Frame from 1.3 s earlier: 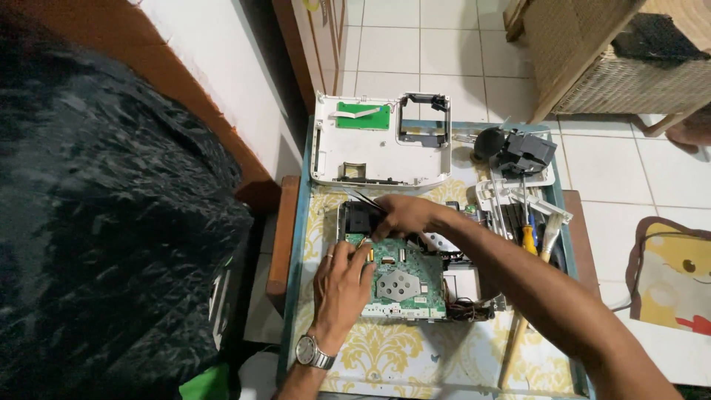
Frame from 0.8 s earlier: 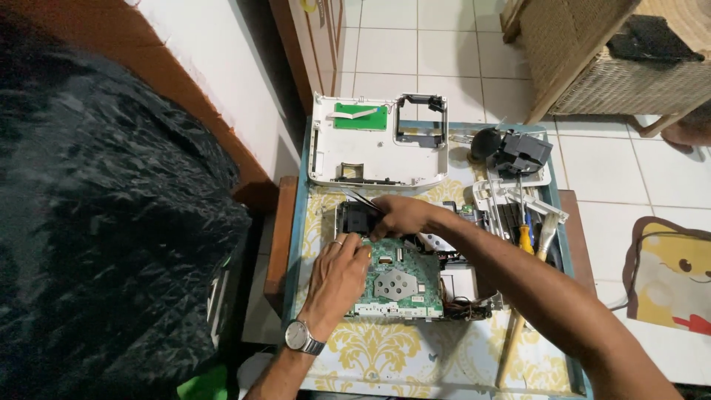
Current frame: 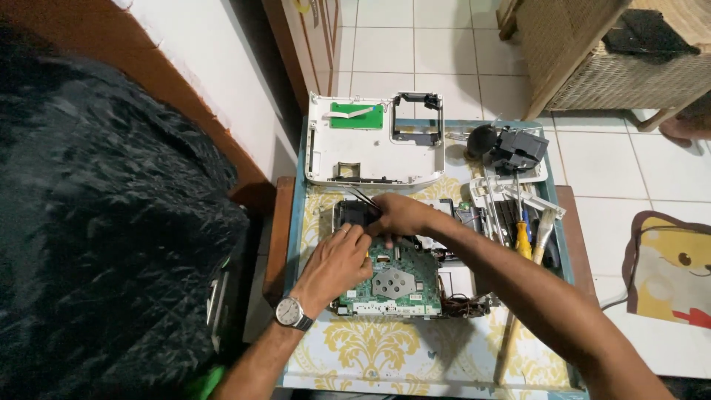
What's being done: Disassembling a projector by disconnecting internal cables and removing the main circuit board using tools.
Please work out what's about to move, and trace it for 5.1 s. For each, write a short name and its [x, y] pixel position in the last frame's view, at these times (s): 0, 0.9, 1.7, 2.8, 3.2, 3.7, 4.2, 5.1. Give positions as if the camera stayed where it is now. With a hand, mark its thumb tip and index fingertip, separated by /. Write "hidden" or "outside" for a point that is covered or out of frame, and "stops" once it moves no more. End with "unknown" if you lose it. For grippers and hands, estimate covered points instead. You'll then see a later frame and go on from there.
metal tweezers: [367, 201] [443, 212] [421, 277] [417, 277] [414, 279] [415, 282] [410, 280] hidden
left hand: [373, 257]/[360, 259] [368, 260]/[370, 252] [383, 255]/[381, 253] [381, 263]/[396, 248] [381, 262]/[395, 248] [385, 263]/[395, 248] [389, 257]/[400, 243] [400, 279]/[389, 248]
right hand: [370, 238]/[370, 230] [450, 227]/[454, 247] [431, 284]/[427, 267] [428, 277]/[421, 294] [424, 282]/[419, 295] [423, 284]/[414, 295] [421, 285]/[414, 300] [530, 253]/[522, 259]

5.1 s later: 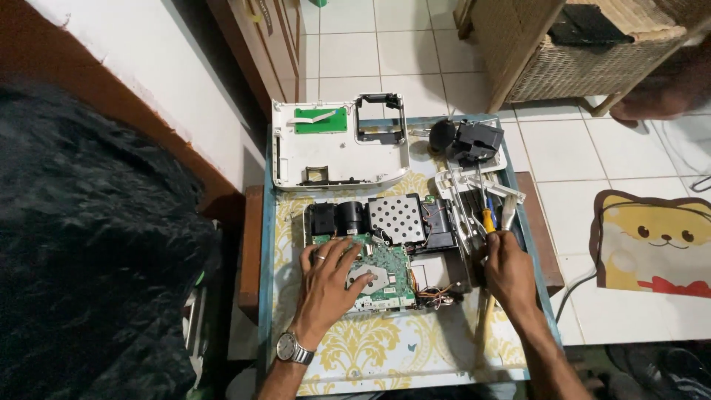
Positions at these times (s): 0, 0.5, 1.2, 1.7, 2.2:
left hand: [372, 275]/[359, 245] [375, 279]/[364, 252] [389, 288]/[383, 274] [388, 291]/[387, 282] [391, 292]/[389, 284]
right hand: [492, 237]/[487, 244] [484, 226]/[481, 238] [463, 229]/[468, 233] [450, 267]/[446, 261] [431, 289]/[424, 286]

